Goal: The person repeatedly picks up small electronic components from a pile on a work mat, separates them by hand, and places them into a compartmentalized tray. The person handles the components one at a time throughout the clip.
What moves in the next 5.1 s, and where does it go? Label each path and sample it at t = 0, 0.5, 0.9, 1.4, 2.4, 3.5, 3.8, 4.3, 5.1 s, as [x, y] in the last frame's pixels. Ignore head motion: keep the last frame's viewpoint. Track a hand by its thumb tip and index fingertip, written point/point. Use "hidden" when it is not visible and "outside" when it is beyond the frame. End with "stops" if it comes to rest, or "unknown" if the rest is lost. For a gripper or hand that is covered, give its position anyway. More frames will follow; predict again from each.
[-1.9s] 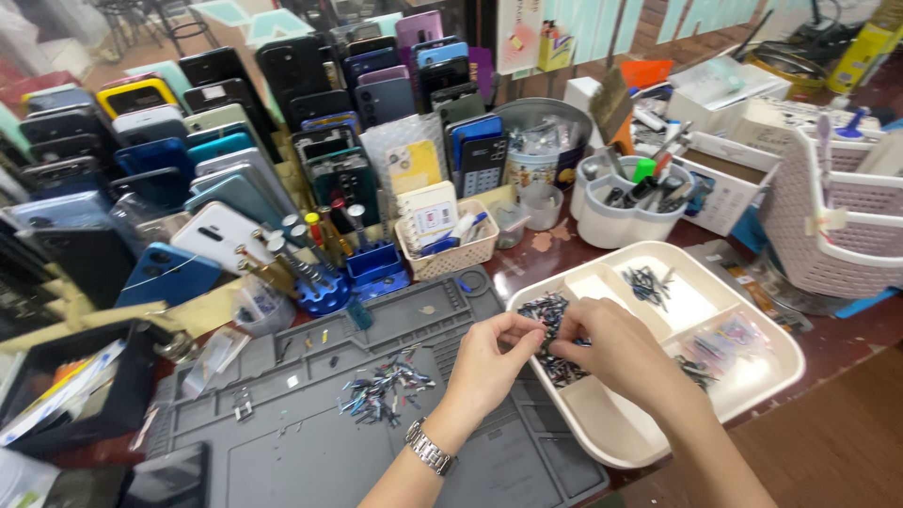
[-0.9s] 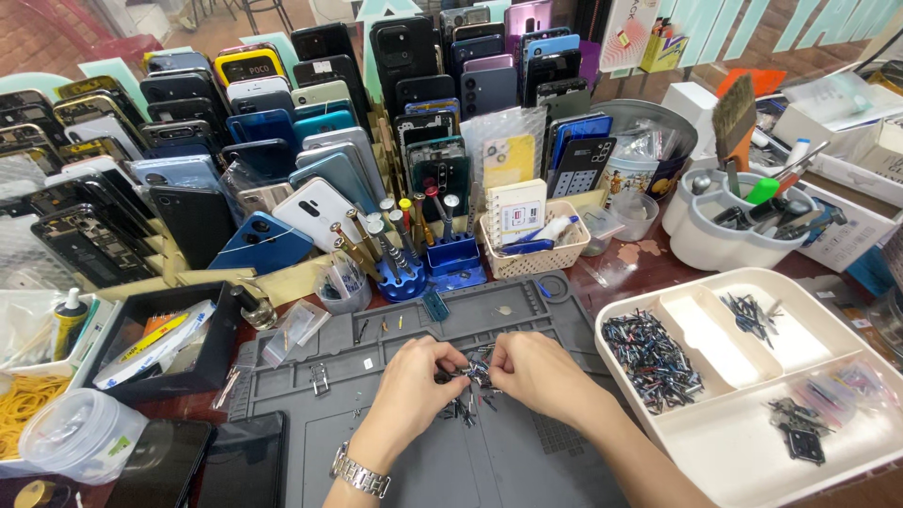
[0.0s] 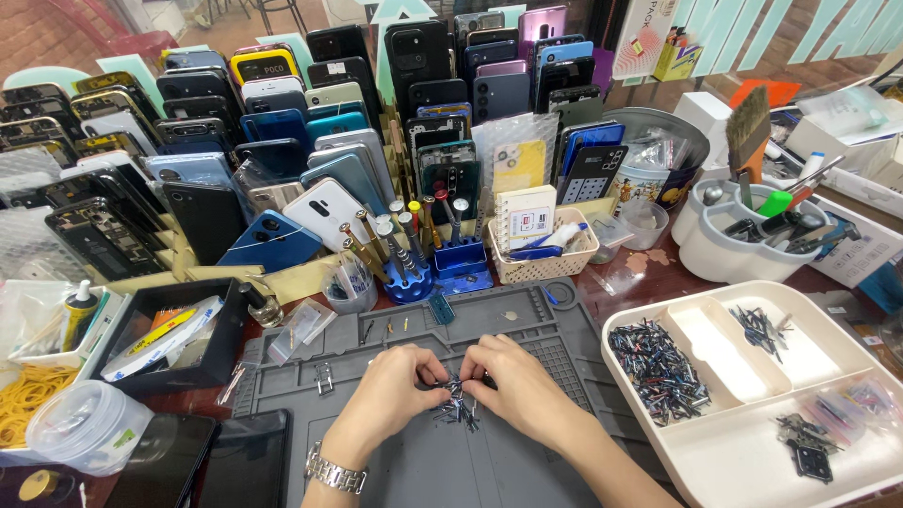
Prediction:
small dark electronic component: hidden [457, 371] [460, 356] [463, 345] [673, 315] hidden hidden hidden hidden
left hand: [446, 398]/[440, 378] [449, 364]/[447, 367] [455, 361]/[461, 365] [455, 347]/[462, 343] [661, 323]/[657, 322] [453, 342]/[449, 341] [434, 344]/[431, 349] [423, 341]/[422, 346] [431, 378]/[427, 378]
right hand: [467, 390]/[473, 381] [470, 383]/[478, 378] [467, 357]/[463, 355] [469, 350]/[466, 351] [682, 316]/[688, 311] [483, 382]/[481, 368] [448, 399]/[446, 384] [443, 395]/[447, 389] [444, 376]/[444, 371]

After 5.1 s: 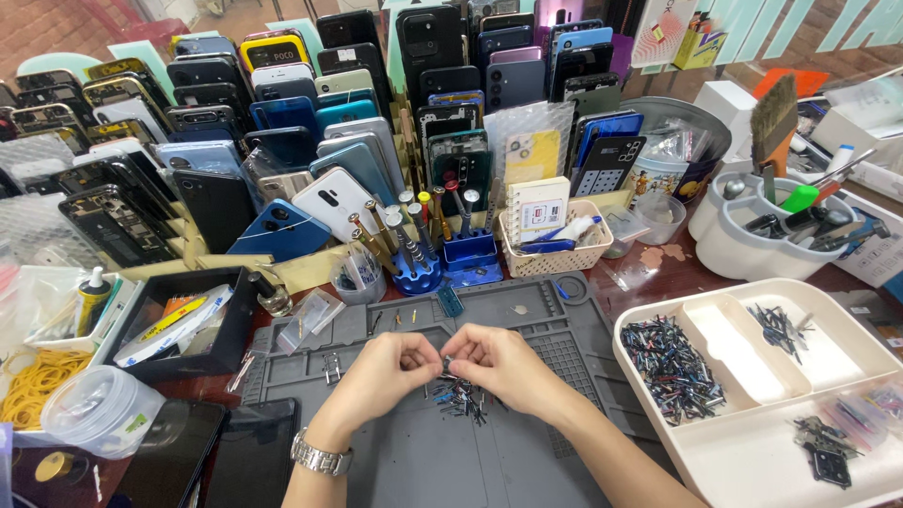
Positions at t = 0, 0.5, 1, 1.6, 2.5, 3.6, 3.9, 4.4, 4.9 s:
small blue electronic component: [446, 363] [444, 348] [457, 342] [448, 345] [452, 349] [679, 299] hidden hidden hidden
left hand: [439, 371]/[435, 370] [442, 355]/[436, 343] [439, 401]/[432, 394] [438, 349]/[442, 353] [423, 376]/[417, 373] [671, 302]/[673, 292] [643, 307]/[644, 299] [489, 333]/[485, 332] [463, 370]/[461, 360]
right hand: [453, 369]/[452, 364] [453, 354]/[447, 350] [466, 335]/[466, 338] [458, 343]/[452, 345] [461, 340]/[457, 344] [684, 314]/[684, 308] [665, 305]/[667, 297] [518, 367]/[518, 354] [490, 380]/[502, 371]

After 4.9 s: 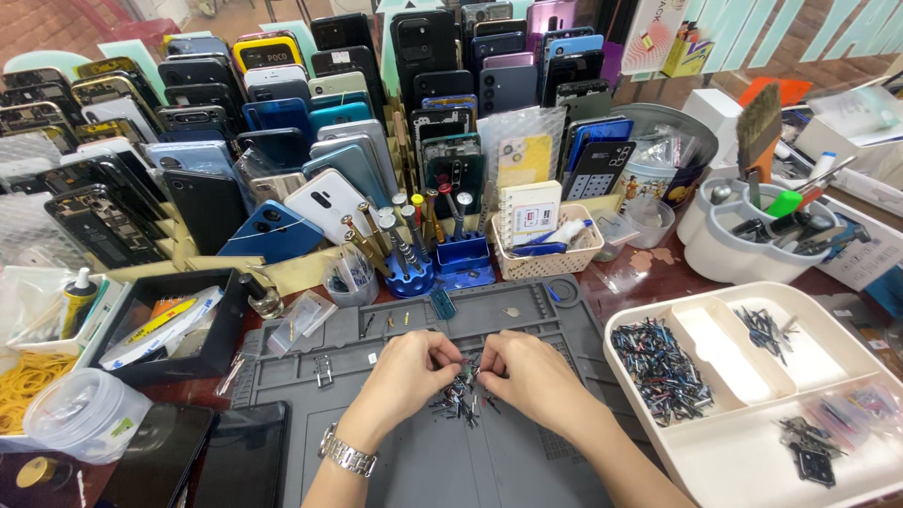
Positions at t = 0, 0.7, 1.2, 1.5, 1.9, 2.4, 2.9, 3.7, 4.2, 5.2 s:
small silver and black electronic component: hidden hidden [463, 349] [462, 351] [462, 350] [464, 345] [467, 346] [508, 337] [672, 322] hidden
left hand: [456, 371]/[454, 361] [449, 379]/[445, 375] [454, 355]/[454, 343] [444, 360]/[437, 351] [432, 381]/[426, 377] [456, 347]/[457, 347] [460, 342]/[465, 345] [504, 343]/[504, 344] [671, 334]/[661, 331] [481, 364]/[476, 356]
right hand: [483, 381]/[495, 372] [466, 375]/[477, 371] [470, 361]/[461, 346] [472, 345]/[470, 345] [473, 353]/[464, 349] [473, 346]/[464, 339] [477, 343]/[471, 343] [515, 338]/[510, 340] [684, 323]/[687, 320] [505, 370]/[507, 359]

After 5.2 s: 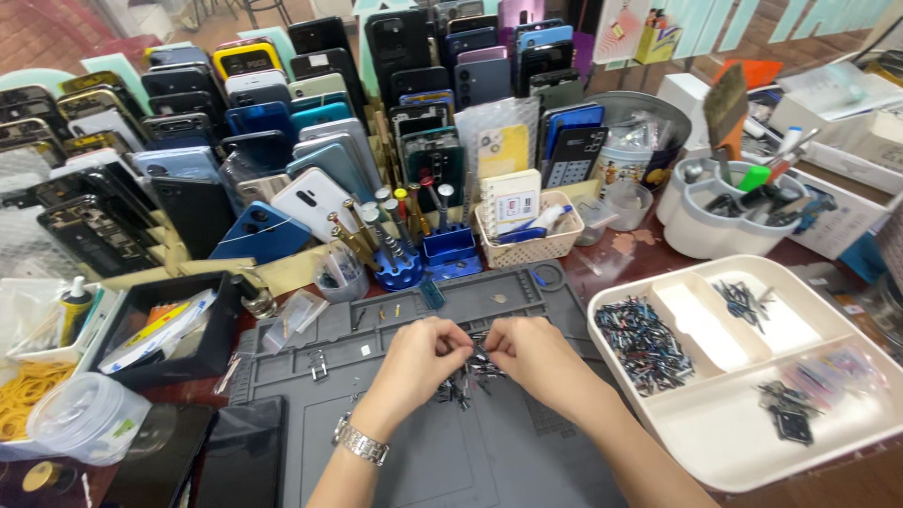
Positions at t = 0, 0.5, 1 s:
small dark electronic component: hidden [469, 362] [461, 331]
left hand: [469, 351]/[464, 344] [466, 368]/[460, 360] [460, 334]/[458, 332]
right hand: [493, 356]/[494, 346] [482, 368]/[486, 360] [465, 336]/[470, 336]

